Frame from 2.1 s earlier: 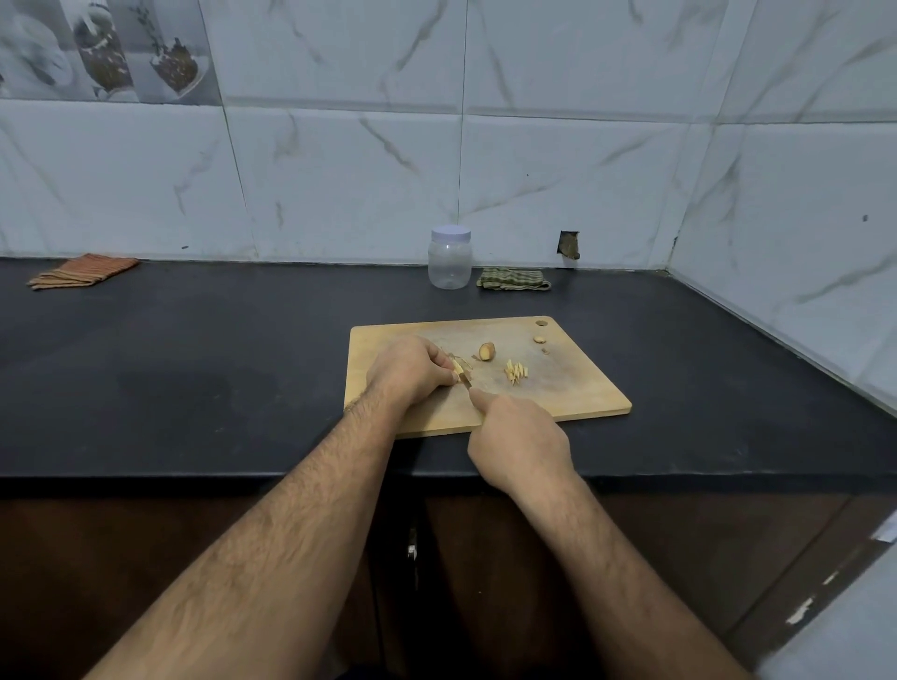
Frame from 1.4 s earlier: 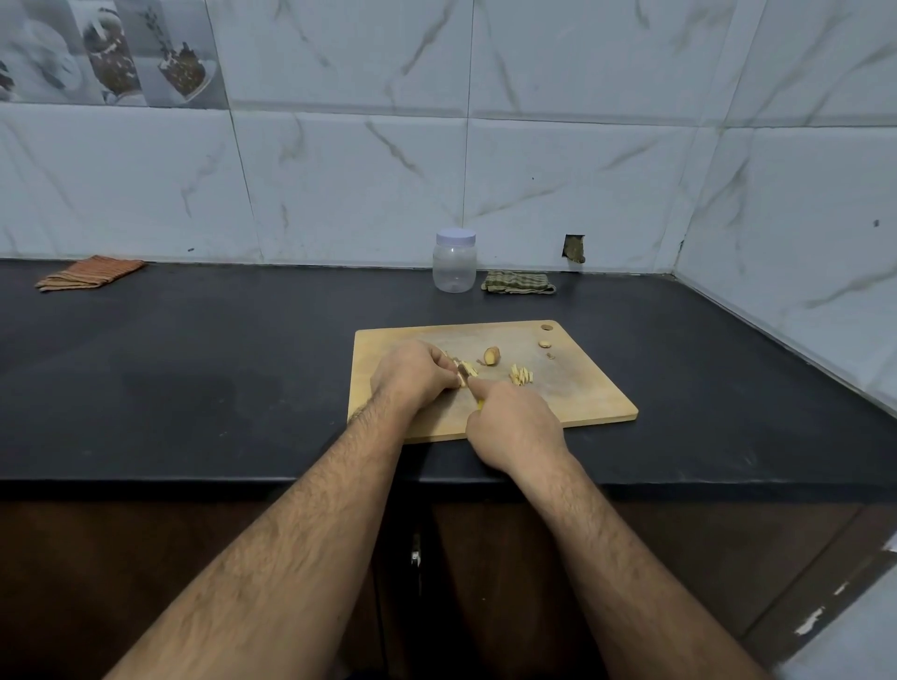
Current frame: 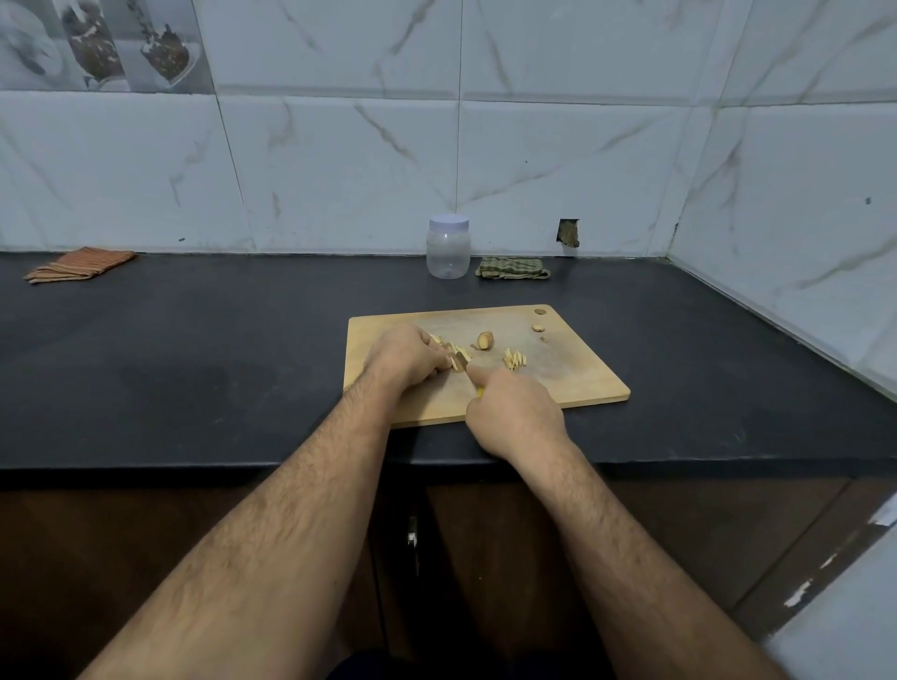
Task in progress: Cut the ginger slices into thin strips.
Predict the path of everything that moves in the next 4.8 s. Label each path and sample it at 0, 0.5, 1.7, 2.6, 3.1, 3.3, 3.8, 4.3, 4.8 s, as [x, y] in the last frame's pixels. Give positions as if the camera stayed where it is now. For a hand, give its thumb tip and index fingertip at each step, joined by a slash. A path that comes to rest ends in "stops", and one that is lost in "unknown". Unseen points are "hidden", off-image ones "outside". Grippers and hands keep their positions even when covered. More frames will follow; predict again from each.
small knife with yellow handle: [472, 379] [466, 376] [464, 374] [479, 382] [492, 391] [481, 381] [487, 380] [455, 360] [486, 372]
ginger slice: [457, 362] [456, 358] [457, 357] [457, 358] [459, 358] [459, 358] [466, 354] [478, 356] [490, 358]
left hand: [447, 361]/[444, 367] [445, 362]/[438, 370] [452, 364]/[438, 369] [448, 361]/[439, 369] [420, 352]/[423, 360] [419, 351]/[426, 356] [420, 345]/[426, 352] stops
right hand: [487, 401]/[462, 358] [481, 393]/[458, 353] [479, 392]/[456, 353] [494, 406]/[472, 361] [505, 411]/[483, 388] [489, 401]/[467, 358] [497, 400]/[482, 380] [461, 368]/[455, 365] [501, 390]/[484, 359]

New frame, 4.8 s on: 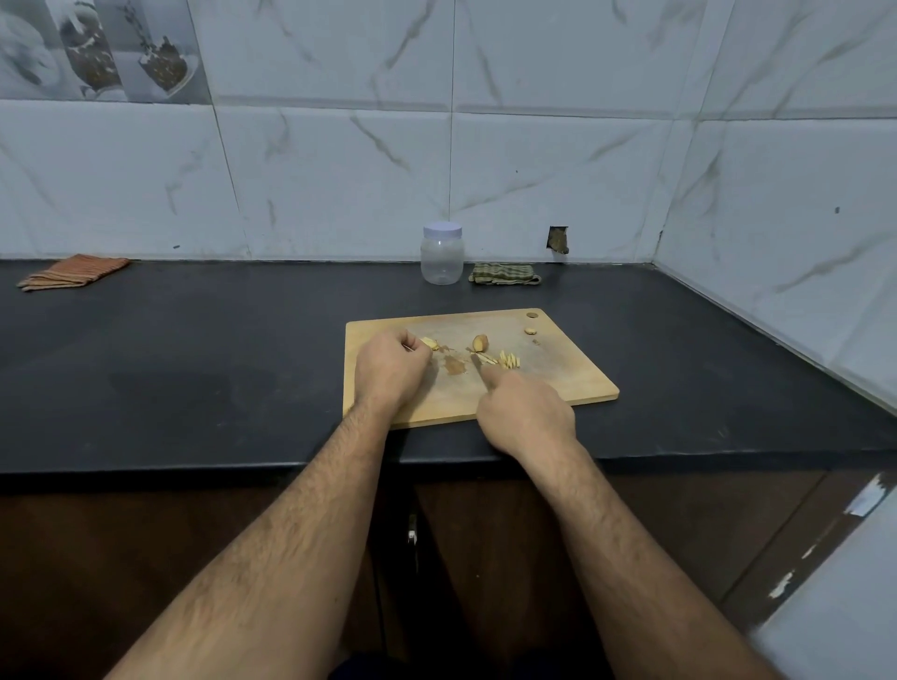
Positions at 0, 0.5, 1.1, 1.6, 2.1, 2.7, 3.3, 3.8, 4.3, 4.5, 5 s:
small knife with yellow handle: [482, 373] [497, 367] [464, 367] [458, 365] [470, 371] [462, 375] [462, 377] stops
ginger slice: hidden hidden [413, 357] [416, 360] [444, 362] stops
left hand: [420, 347]/[423, 355] [419, 348]/[424, 355] [385, 333]/[391, 321] [408, 350]/[417, 353] [440, 358]/[434, 367] [434, 369]/[437, 367] [440, 368]/[440, 368] stops
right hand: [497, 391]/[481, 361] [511, 387]/[493, 350] [480, 388]/[462, 354] [474, 383]/[455, 360] [480, 387]/[458, 352] [473, 392]/[452, 355] [475, 392]/[451, 356] [472, 387]/[451, 357] [480, 399]/[458, 373] [477, 395]/[459, 363] [468, 389]/[451, 361]

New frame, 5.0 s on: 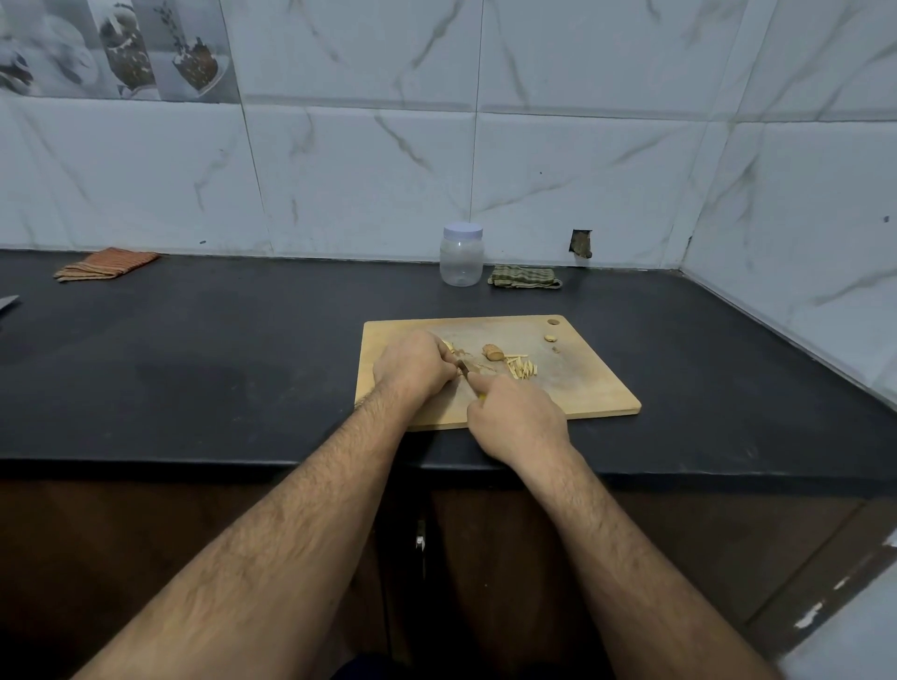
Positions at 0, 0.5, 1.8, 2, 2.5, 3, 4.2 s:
right hand: [482, 395]/[466, 366] [492, 414]/[471, 388] [482, 404]/[465, 375] [483, 399]/[467, 366] stops

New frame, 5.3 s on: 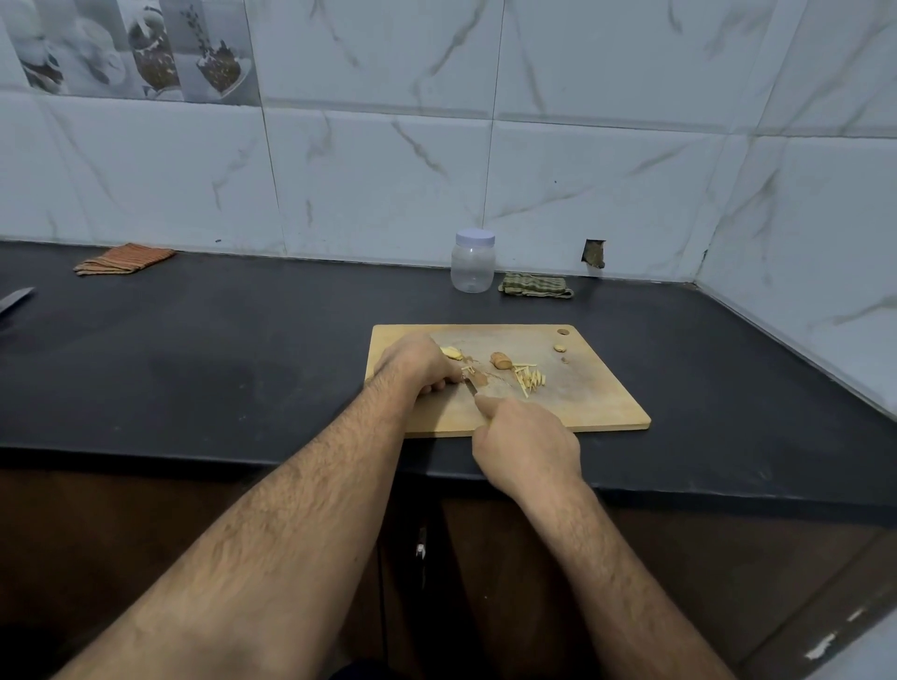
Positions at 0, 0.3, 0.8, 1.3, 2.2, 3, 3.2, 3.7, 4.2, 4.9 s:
small knife with yellow handle: [475, 395] [486, 403] [480, 387] [475, 385] [512, 392] [514, 398] [515, 400] [486, 374] [482, 371] [489, 373]
ginger slice: [465, 373] [465, 373] [462, 374] [462, 374] [521, 377] hidden hidden hidden hidden hidden
left hand: [464, 375]/[449, 382] [456, 378]/[448, 378] [441, 367]/[446, 375] [426, 347]/[435, 368] [432, 352]/[434, 373] [432, 355]/[440, 360] [433, 355]/[440, 359] [429, 350]/[437, 338] [446, 351]/[457, 346] [448, 357]/[453, 345]
right hand: [492, 420]/[475, 384] [493, 417]/[482, 383] [490, 402]/[473, 369] [486, 415]/[474, 375] [520, 413]/[508, 368] [526, 414]/[514, 380] [525, 416]/[514, 389] [501, 392]/[484, 364] [490, 384]/[480, 373] [500, 390]/[488, 361]

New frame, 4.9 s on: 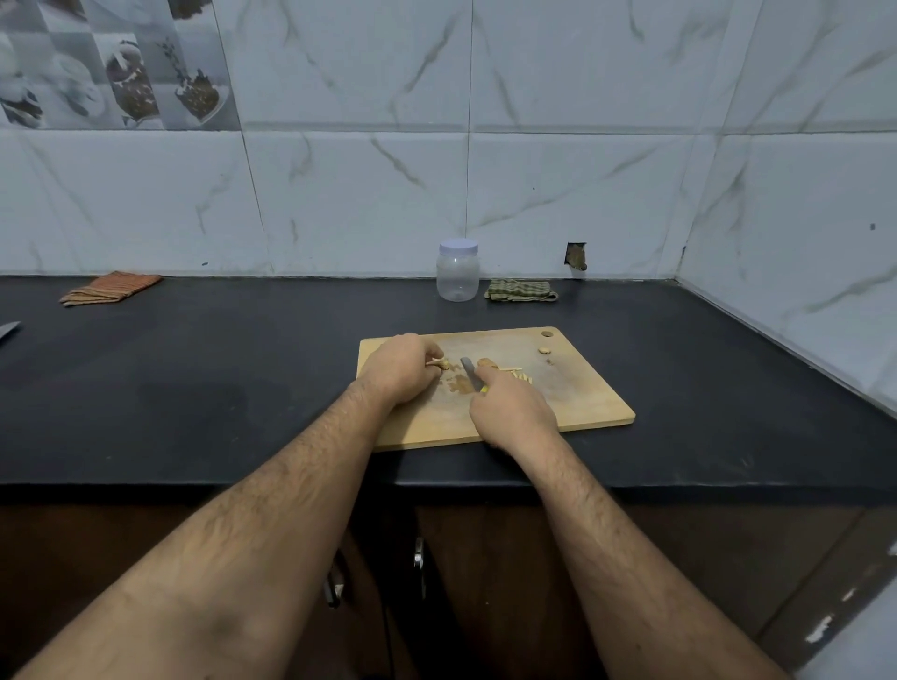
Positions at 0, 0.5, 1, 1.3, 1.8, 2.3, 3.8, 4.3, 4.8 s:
small knife with yellow handle: [476, 380] [476, 377] [481, 396] [472, 392] [468, 390] [465, 391] [462, 393] [473, 405] [463, 394]
ginger slice: [439, 362] [442, 361] [451, 383] stops
left hand: [436, 366]/[441, 355] [429, 342]/[435, 347] [449, 377]/[440, 385] [443, 389]/[442, 387] [454, 397]/[451, 386] stops
right hand: [487, 396]/[475, 368] [485, 391]/[475, 369] [495, 410]/[497, 412] [487, 409]/[487, 412] [484, 408]/[482, 403] [480, 411]/[476, 404] [476, 410]/[471, 398] [489, 425]/[482, 415] [478, 412]/[474, 404]

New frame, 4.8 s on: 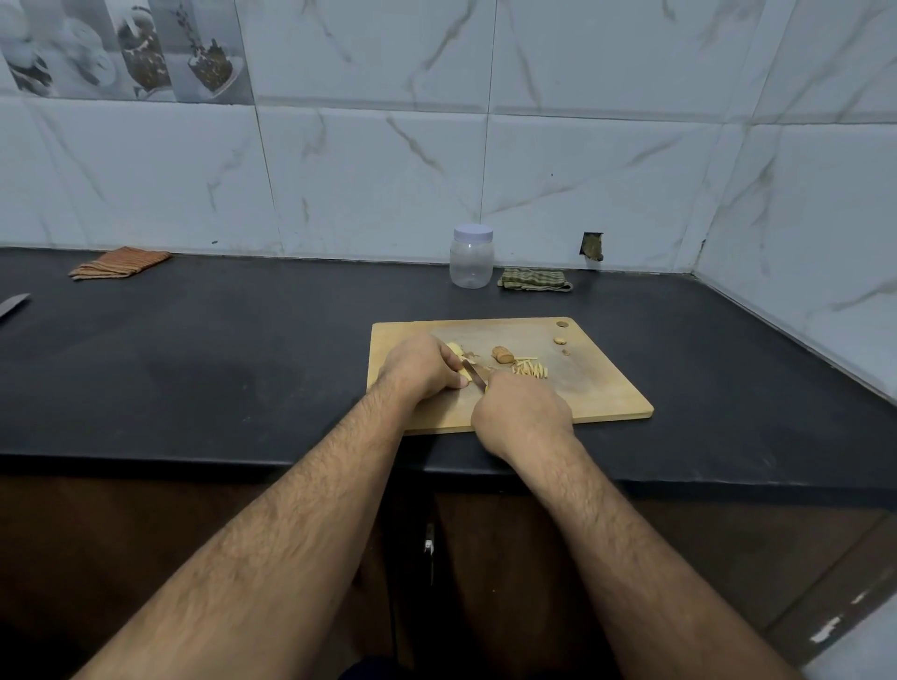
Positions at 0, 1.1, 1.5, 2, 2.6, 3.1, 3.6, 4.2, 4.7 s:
right hand: [495, 400]/[490, 392] [503, 406]/[494, 391] [492, 401]/[485, 385] [488, 403]/[484, 391] [503, 417]/[498, 399] [493, 397]/[488, 384] [488, 394]/[481, 380] [500, 414]/[493, 402] [489, 402]/[483, 390]

